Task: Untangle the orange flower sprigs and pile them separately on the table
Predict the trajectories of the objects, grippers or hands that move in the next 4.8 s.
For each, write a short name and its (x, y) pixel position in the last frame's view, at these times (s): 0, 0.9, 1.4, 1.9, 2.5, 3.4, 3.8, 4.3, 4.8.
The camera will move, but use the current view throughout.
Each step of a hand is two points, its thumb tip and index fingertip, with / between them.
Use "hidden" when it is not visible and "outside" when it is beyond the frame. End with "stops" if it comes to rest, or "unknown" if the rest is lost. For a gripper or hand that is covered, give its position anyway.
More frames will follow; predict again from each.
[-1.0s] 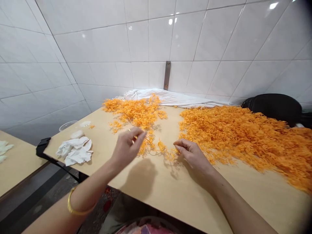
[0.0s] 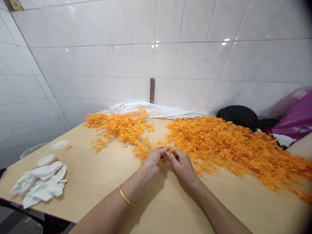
right hand: (168, 153)/(171, 160) (177, 145)/(177, 152) (164, 154)/(163, 153) (173, 151)/(173, 156) (162, 160)/(164, 167) (166, 154)/(165, 151) (170, 150)/(172, 152) (170, 152)/(175, 157) (186, 141)/(191, 143)

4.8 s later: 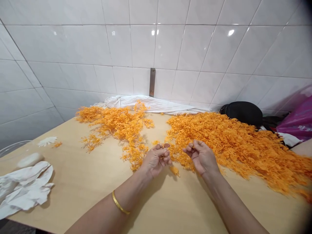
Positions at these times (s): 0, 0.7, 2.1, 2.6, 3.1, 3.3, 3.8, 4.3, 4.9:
tangled bunch of orange flower sprigs: (146, 155) (151, 154) (152, 154) (152, 153) (155, 150) (156, 150) (161, 154) (155, 153) (160, 153)
left hand: (170, 151)/(168, 146) (178, 151)/(176, 157) (178, 159)/(177, 156) (176, 153)/(172, 155) (172, 157)/(173, 155) (171, 157)/(172, 156) (180, 164)/(176, 146) (169, 149)/(171, 148) (175, 158)/(172, 160)
right hand: (190, 140)/(195, 142) (178, 143)/(183, 151) (176, 150)/(175, 151) (171, 152)/(180, 158) (173, 146)/(174, 156) (184, 140)/(185, 149) (179, 146)/(179, 151) (178, 146)/(181, 151) (174, 149)/(177, 154)

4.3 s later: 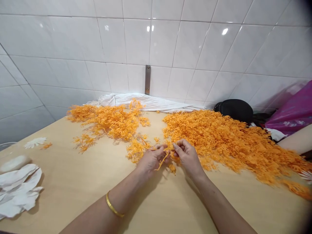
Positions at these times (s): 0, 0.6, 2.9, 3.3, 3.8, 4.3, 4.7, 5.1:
tangled bunch of orange flower sprigs: (151, 151) (156, 151) (169, 143) (167, 145) (167, 144) (170, 151) (167, 147) (171, 148)
left hand: (165, 147)/(167, 146) (171, 156)/(168, 158) (172, 159)/(169, 156) (161, 144)/(161, 140) (156, 142)/(156, 143) unknown
right hand: (173, 144)/(177, 149) (170, 147)/(172, 152) (178, 138)/(179, 143) (172, 144)/(173, 147) (181, 141)/(180, 141) (183, 138)/(183, 147) (184, 137)/(181, 139) (187, 135)/(183, 138)

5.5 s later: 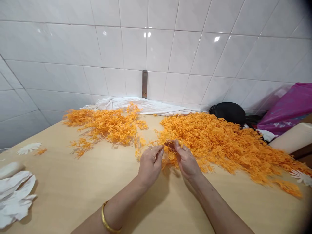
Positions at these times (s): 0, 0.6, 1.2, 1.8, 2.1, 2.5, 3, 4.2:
tangled bunch of orange flower sprigs: (163, 151) (156, 155) (153, 155) (150, 154) (146, 152) (143, 152) (151, 152) (139, 128)
left hand: (165, 152)/(168, 150) (164, 150)/(161, 150) (163, 150)/(163, 154) (158, 146)/(159, 151) (154, 144)/(160, 145) (157, 147)/(162, 147) (166, 150)/(162, 158) (138, 122)/(139, 124)
right hand: (175, 142)/(168, 141) (173, 143)/(167, 144) (164, 152)/(162, 151) (185, 138)/(184, 142) (181, 142)/(180, 135) (159, 162)/(153, 159) (165, 150)/(169, 158) (168, 149)/(166, 146)

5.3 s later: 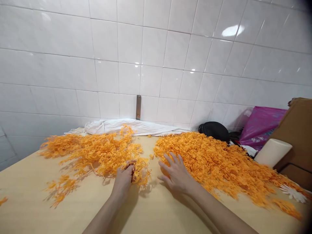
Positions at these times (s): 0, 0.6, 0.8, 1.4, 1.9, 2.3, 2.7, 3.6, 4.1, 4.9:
tangled bunch of orange flower sprigs: (140, 171) (151, 177) (148, 177) (161, 192) (164, 192) (167, 194) (165, 190) (165, 193) (166, 190) (164, 195)
left hand: (137, 166)/(136, 162) (148, 166)/(145, 175) (146, 167)/(143, 173) (161, 181)/(158, 188) (167, 178)/(162, 189) (166, 182)/(163, 194) (161, 188)/(164, 194) (155, 193)/(162, 195) unknown
right hand: (161, 176)/(160, 163) (165, 155)/(166, 148) (167, 157)/(167, 152) (160, 178)/(158, 176) (163, 170)/(165, 179) (183, 156)/(183, 160) (165, 174)/(163, 174) (163, 176)/(160, 176) (166, 168)/(169, 174) (163, 173)/(162, 177)

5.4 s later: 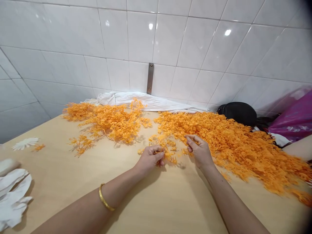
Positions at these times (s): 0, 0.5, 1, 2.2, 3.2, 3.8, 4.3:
left hand: (166, 154)/(165, 157) (163, 148)/(159, 151) (160, 149)/(156, 148) (163, 145)/(160, 153) (158, 142)/(157, 150) (159, 141)/(157, 152) (163, 144)/(167, 151)
right hand: (186, 137)/(186, 139) (168, 151)/(168, 145) (188, 136)/(190, 137) (162, 152)/(162, 158) (193, 137)/(203, 129) (168, 156)/(167, 153) (174, 152)/(174, 153)

